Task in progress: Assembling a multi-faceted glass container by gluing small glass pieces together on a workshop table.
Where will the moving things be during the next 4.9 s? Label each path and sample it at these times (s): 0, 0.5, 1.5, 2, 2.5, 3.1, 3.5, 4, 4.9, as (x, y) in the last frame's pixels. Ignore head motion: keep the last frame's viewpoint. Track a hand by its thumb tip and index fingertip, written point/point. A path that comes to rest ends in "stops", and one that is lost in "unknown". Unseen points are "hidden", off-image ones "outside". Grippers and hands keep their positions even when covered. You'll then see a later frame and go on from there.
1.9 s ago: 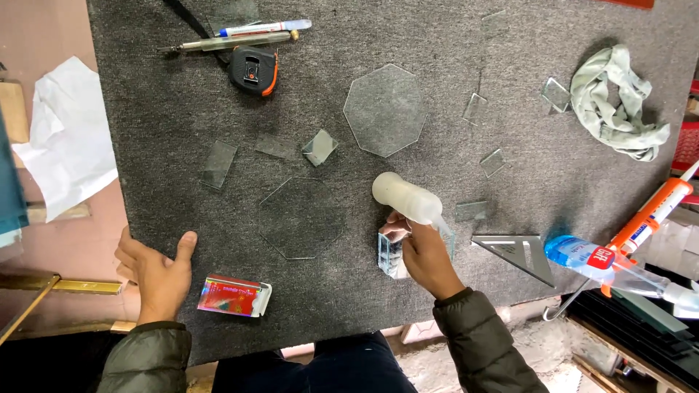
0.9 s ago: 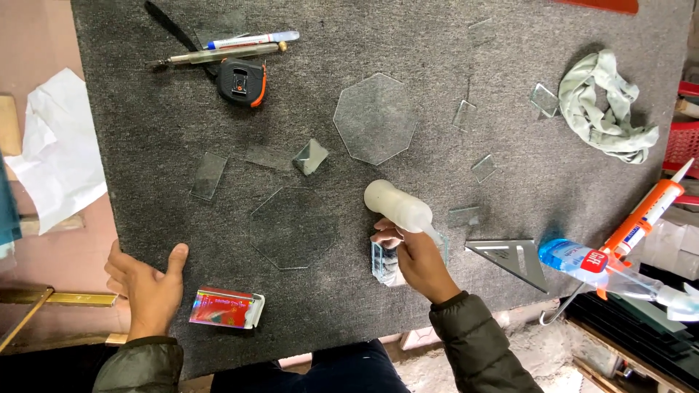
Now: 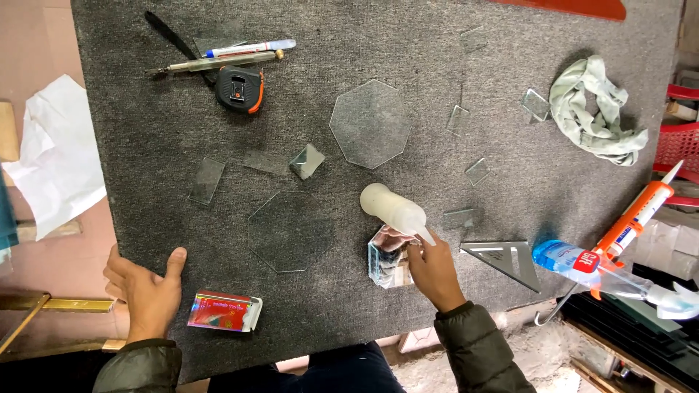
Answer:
pale green cloth rag: (592, 111) (592, 111) (601, 105) outside hidden outside (417, 276) (401, 263) (405, 283)
left hand: (181, 252)/(118, 247) (178, 249)/(115, 247) (180, 252)/(115, 247) (185, 236)/(121, 239) outside outside (304, 365)/(323, 336) stops
right hand: (416, 246)/(404, 238) (543, 230)/(526, 194) (551, 121)/(570, 128) unknown

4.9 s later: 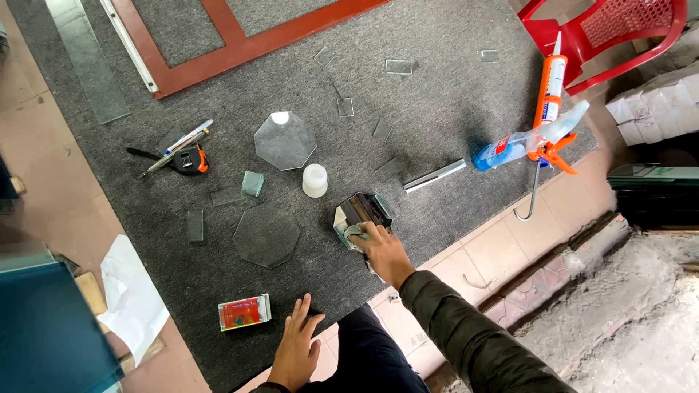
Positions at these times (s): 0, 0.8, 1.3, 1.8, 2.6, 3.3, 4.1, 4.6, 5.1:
pale green cloth rag: (358, 237) (366, 256) (355, 225) (364, 237) (380, 254) (380, 274) (370, 292) (459, 254) (435, 52)
left hand: (315, 341)/(325, 317) (319, 330)/(324, 314) (317, 336)/(323, 318) (315, 340)/(324, 320) (338, 278)/(332, 262) (349, 247)/(330, 237) (297, 311)/(296, 294) (241, 342)/(208, 335) (250, 348)/(228, 336)
right hand: (375, 247)/(351, 238) (383, 270)/(366, 259) (363, 232)/(370, 206) (373, 242)/(379, 216) (385, 260)/(390, 238) (365, 263)/(359, 245) (361, 261)/(359, 262) (423, 228)/(433, 239) (416, 73)/(410, 61)

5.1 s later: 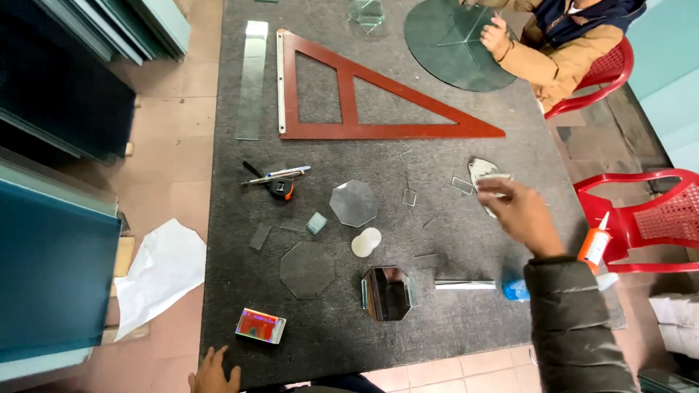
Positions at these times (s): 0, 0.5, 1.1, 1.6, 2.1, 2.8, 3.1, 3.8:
small metal triangle square: (465, 284) (465, 284) (465, 284) (465, 284) (458, 279) outside (245, 392) (272, 348)
small red cardboard box: (260, 325) (260, 325) (260, 325) (256, 322) (251, 280) stops
left hand: (238, 365)/(225, 345) (249, 301)/(243, 277) (294, 329)/(289, 293) (269, 331)/(255, 304) (264, 293)/(247, 264) outside/(325, 392) outside (257, 352)/(254, 360)
right hand: (482, 195)/(480, 186) (351, 342)/(355, 345) (495, 271)/(488, 288) (562, 207)/(556, 202) (477, 291)/(464, 274) outside (318, 316)/(324, 300) (321, 319)/(323, 304)

